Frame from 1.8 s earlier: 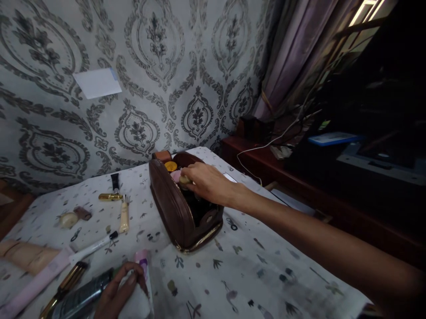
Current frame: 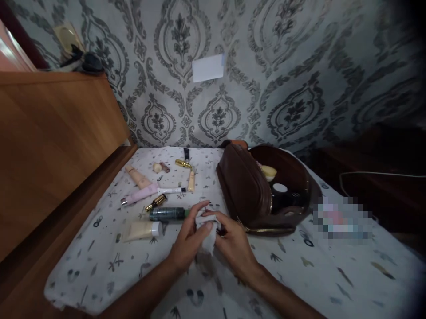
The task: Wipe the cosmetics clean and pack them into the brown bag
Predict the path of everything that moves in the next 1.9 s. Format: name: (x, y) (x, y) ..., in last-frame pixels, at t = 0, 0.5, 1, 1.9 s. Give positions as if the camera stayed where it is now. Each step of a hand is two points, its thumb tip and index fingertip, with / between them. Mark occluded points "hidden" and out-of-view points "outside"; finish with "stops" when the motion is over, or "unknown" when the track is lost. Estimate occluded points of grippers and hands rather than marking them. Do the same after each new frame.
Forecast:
white wipe: (207, 239) (180, 216) (185, 216) (195, 216)
small mauve cosmetic bottle: (164, 167) (164, 167) (174, 180) (198, 210)
left hand: (212, 220)/(208, 202) (177, 198)/(186, 196) (167, 169)/(173, 169) (209, 198)/(204, 201)
right hand: (210, 227)/(200, 220) (208, 230)/(202, 222) (211, 236)/(204, 233) (216, 227)/(213, 210)

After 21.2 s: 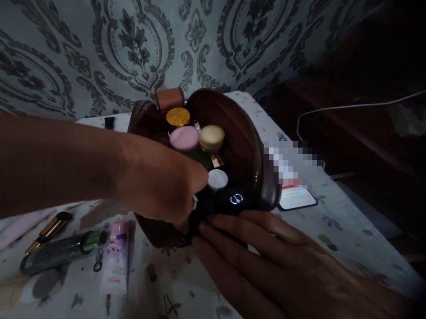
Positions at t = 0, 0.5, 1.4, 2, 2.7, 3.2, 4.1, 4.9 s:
small pale yellow jar: (212, 137) (212, 137) (212, 137) (216, 137) (190, 129) (190, 127) stops
white wipe: hidden (190, 206) (195, 190) (209, 131) (182, 119) (184, 119) (177, 101) (179, 113)
right hand: (232, 295)/(198, 262) (213, 258)/(192, 250) (201, 243)/(193, 247) (205, 243)/(196, 248) (204, 240)/(201, 248) (201, 240)/(198, 245) (198, 242)/(195, 243) (199, 240)/(193, 241)

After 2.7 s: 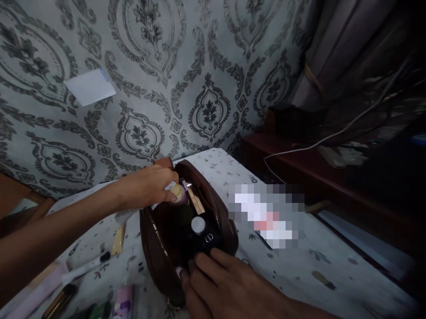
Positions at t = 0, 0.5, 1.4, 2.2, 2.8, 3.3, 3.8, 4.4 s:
small pale yellow jar: (175, 191) (175, 190) (176, 189) (175, 188) (177, 192) (181, 212) (183, 226) (185, 245)
white wipe: (170, 186) (171, 185) (166, 177) (168, 182) (168, 185) (174, 202) hidden hidden
left hand: (173, 195)/(176, 188) (172, 195)/(175, 188) (171, 192)/(177, 180) (173, 191)/(178, 182) (173, 193)/(176, 186) (173, 217)/(182, 203) unknown
right hand: (192, 282)/(190, 290) (190, 283)/(188, 289) (189, 287)/(187, 288) (190, 284)/(185, 286) (189, 286)/(187, 290) (194, 288)/(185, 291) (196, 292)/(180, 290) (192, 296)/(179, 290)

